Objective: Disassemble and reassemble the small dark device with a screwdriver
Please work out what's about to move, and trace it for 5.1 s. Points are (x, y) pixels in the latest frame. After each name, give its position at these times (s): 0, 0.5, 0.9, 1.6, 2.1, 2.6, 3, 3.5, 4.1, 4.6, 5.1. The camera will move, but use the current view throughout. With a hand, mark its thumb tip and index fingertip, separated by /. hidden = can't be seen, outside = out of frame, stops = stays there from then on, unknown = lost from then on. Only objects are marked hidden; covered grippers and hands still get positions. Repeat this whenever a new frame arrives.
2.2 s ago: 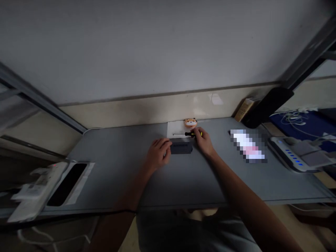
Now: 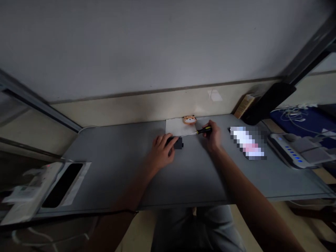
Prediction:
black and yellow screwdriver: (201, 131) (201, 131) (204, 130) (203, 129) (213, 140) (214, 147) (214, 158) (194, 160) (195, 160) (201, 159) (211, 157)
small dark device body: (174, 142) (174, 142) (178, 142) (178, 143) (178, 141) (180, 144) stops
left hand: (171, 146)/(178, 138) (170, 146)/(179, 138) (174, 148)/(182, 139) (172, 145)/(172, 138) (172, 142)/(172, 134) (171, 141)/(173, 140) (168, 140)/(172, 138) (169, 140)/(173, 138) (170, 141)/(174, 140) (170, 143)/(175, 145) (182, 154)/(185, 154)
right hand: (209, 118)/(205, 127) (207, 118)/(205, 127) (212, 118)/(210, 125) (216, 117)/(207, 125) (218, 135)/(213, 138) (224, 142)/(211, 144) (225, 147)/(214, 155) (196, 160)/(190, 160) (198, 160)/(190, 160) (206, 154)/(199, 159) (219, 146)/(211, 156)

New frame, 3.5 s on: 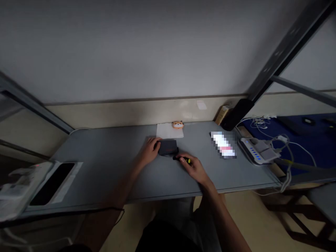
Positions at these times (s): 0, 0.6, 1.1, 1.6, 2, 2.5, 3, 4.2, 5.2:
black and yellow screwdriver: (178, 158) (179, 158) (183, 157) (192, 156) (192, 157) (194, 156) (193, 156) (195, 157) (183, 139)
small dark device body: (167, 147) (168, 147) (168, 147) (168, 147) (168, 147) (168, 147) (168, 147) (167, 149) (163, 155)
left hand: (159, 142)/(162, 140) (159, 143)/(163, 142) (159, 145)/(163, 146) (169, 154)/(171, 154) (173, 159)/(173, 157) (162, 138)/(162, 138) (163, 132)/(162, 132) (163, 146)/(165, 142) (162, 142)/(165, 144)
right hand: (179, 157)/(176, 158) (181, 158)/(176, 159) (187, 152)/(183, 158) (197, 146)/(193, 156) (199, 149)/(194, 157) (201, 148)/(195, 154) (199, 147)/(193, 155) (201, 150)/(196, 155) (186, 129)/(184, 137)

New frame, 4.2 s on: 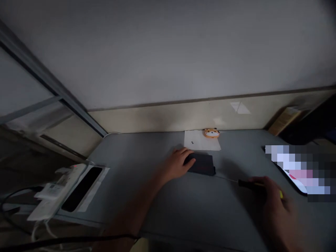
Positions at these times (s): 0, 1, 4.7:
black and yellow screwdriver: (248, 185) (226, 154) (237, 151)
small dark device body: (200, 165) (195, 171) (194, 170)
left hand: (194, 159)/(196, 155) (193, 154)/(196, 156) (85, 196)/(79, 189)
right hand: (260, 176)/(248, 182) (232, 140)/(227, 151) (250, 138)/(241, 148)

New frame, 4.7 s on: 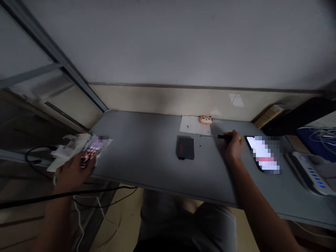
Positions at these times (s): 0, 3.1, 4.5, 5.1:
black and yellow screwdriver: (222, 137) (222, 135) (223, 136) (218, 145)
left hand: (93, 158)/(87, 153) (96, 165)/(82, 156) (92, 167)/(84, 168) (154, 155)/(156, 147)
right hand: (235, 127)/(226, 134) (236, 126)/(226, 134) (236, 129)/(229, 134) (225, 131)/(220, 140)

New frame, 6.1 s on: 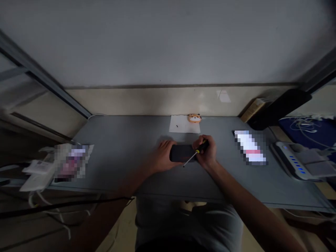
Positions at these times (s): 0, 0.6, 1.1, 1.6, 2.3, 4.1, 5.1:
black and yellow screwdriver: (199, 150) (200, 147) (201, 147) (201, 142) (202, 134) stops
small dark device body: (182, 153) (180, 154) (173, 153) stops
dark device cover: (186, 153) (187, 154) (197, 153) (200, 154) (206, 156) stops
tiny black screw: hidden hidden hidden (191, 145) (176, 128) hidden hidden
left hand: (180, 163)/(178, 148) (179, 166)/(180, 144) (167, 161)/(172, 145) (189, 146)/(191, 146) (175, 132)/(178, 130) (68, 190)/(65, 183) (69, 187)/(64, 178)

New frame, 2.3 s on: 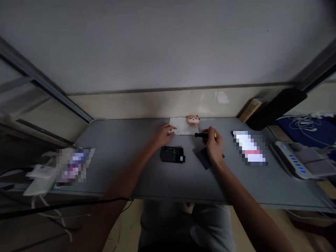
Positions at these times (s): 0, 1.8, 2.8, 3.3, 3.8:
left hand: (173, 134)/(177, 132) (69, 194)/(66, 187) (70, 191)/(65, 182) (124, 162)/(128, 156) (178, 156)/(180, 142)

